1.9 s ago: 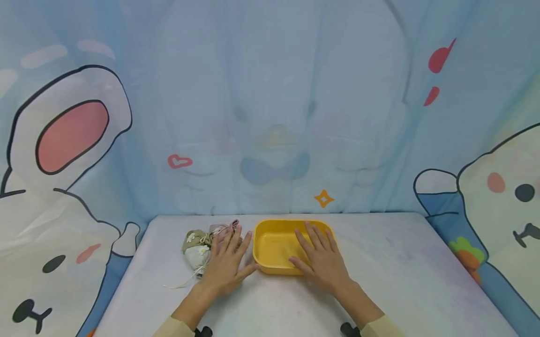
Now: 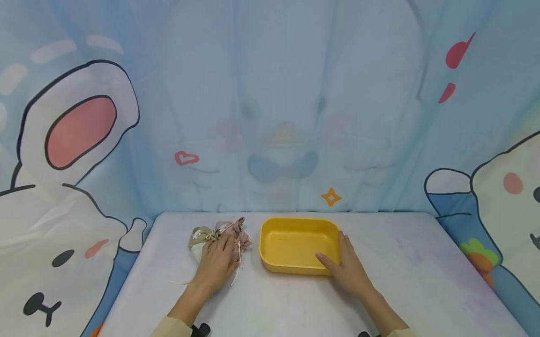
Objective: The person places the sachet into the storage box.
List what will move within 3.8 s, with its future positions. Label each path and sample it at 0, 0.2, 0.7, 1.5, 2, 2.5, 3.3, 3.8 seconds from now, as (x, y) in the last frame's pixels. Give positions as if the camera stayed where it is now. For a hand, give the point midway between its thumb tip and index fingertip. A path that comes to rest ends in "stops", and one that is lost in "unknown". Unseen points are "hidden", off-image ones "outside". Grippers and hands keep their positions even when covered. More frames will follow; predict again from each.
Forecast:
pink drawstring sachet: (239, 246) (238, 247) (238, 245) (245, 232) (287, 233) (309, 237) (315, 243) (316, 246)
left hand: (252, 245) (251, 246) (252, 244) (263, 230) (302, 231) (322, 234) (330, 244) (332, 246)

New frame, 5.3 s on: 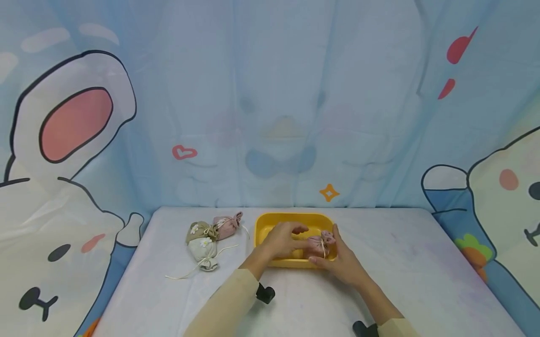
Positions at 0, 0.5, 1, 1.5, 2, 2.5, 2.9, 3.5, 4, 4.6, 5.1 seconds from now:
pink drawstring sachet: (225, 226) (225, 226) (225, 226) (225, 226) (225, 226) (233, 223) (232, 224) (233, 223) (234, 222) (242, 213) (251, 209)
left hand: (324, 234) (310, 225) (275, 210) (261, 207) (254, 215) (251, 221) (248, 224) (247, 222) (247, 226) (259, 215) (265, 212)

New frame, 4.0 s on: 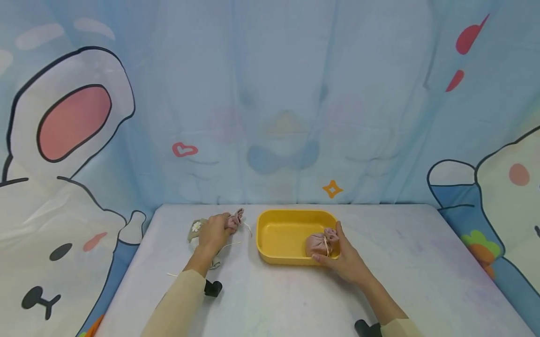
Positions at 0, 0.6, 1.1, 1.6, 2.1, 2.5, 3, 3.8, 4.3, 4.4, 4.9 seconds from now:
pink drawstring sachet: (233, 222) (240, 212) (247, 208) (261, 206) (271, 206) (281, 210) (286, 213) (296, 216) (302, 218) (302, 218) (306, 219)
left hand: (249, 224) (260, 213) (267, 210) (280, 207) (289, 206) (297, 210) (303, 213) (313, 214) (319, 218) stops

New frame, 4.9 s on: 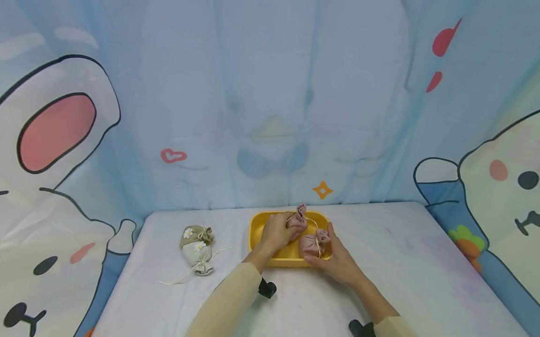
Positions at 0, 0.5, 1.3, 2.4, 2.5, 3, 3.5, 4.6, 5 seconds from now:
left hand: (313, 218) (315, 221) (316, 223) (302, 212) (299, 211) (289, 212) (279, 211) (258, 215) (251, 216)

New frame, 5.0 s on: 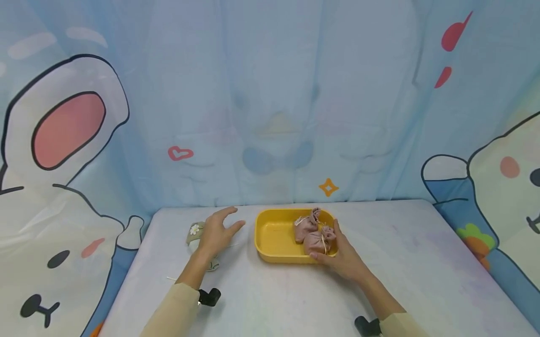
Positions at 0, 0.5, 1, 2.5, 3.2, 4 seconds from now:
olive floral sachet: (196, 231) (196, 231) (196, 231) (208, 227) (208, 224) (214, 213)
left hand: (257, 213) (235, 216) (229, 221) (229, 222) (227, 220) (235, 208)

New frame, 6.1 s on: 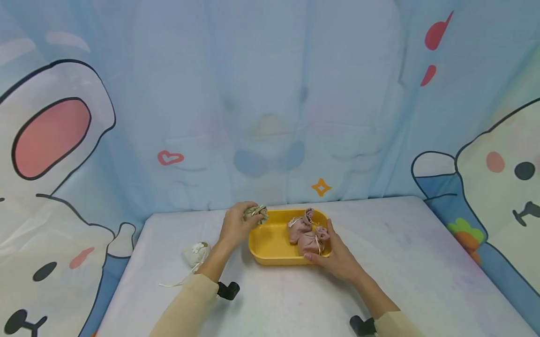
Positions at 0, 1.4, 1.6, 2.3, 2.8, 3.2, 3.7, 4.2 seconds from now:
olive floral sachet: (253, 213) (273, 219) (274, 219) (278, 221) (281, 224) (282, 225) (282, 225) (281, 229)
left hand: (275, 208) (294, 216) (295, 216) (297, 217) (298, 219) (299, 219) (300, 219) (296, 215)

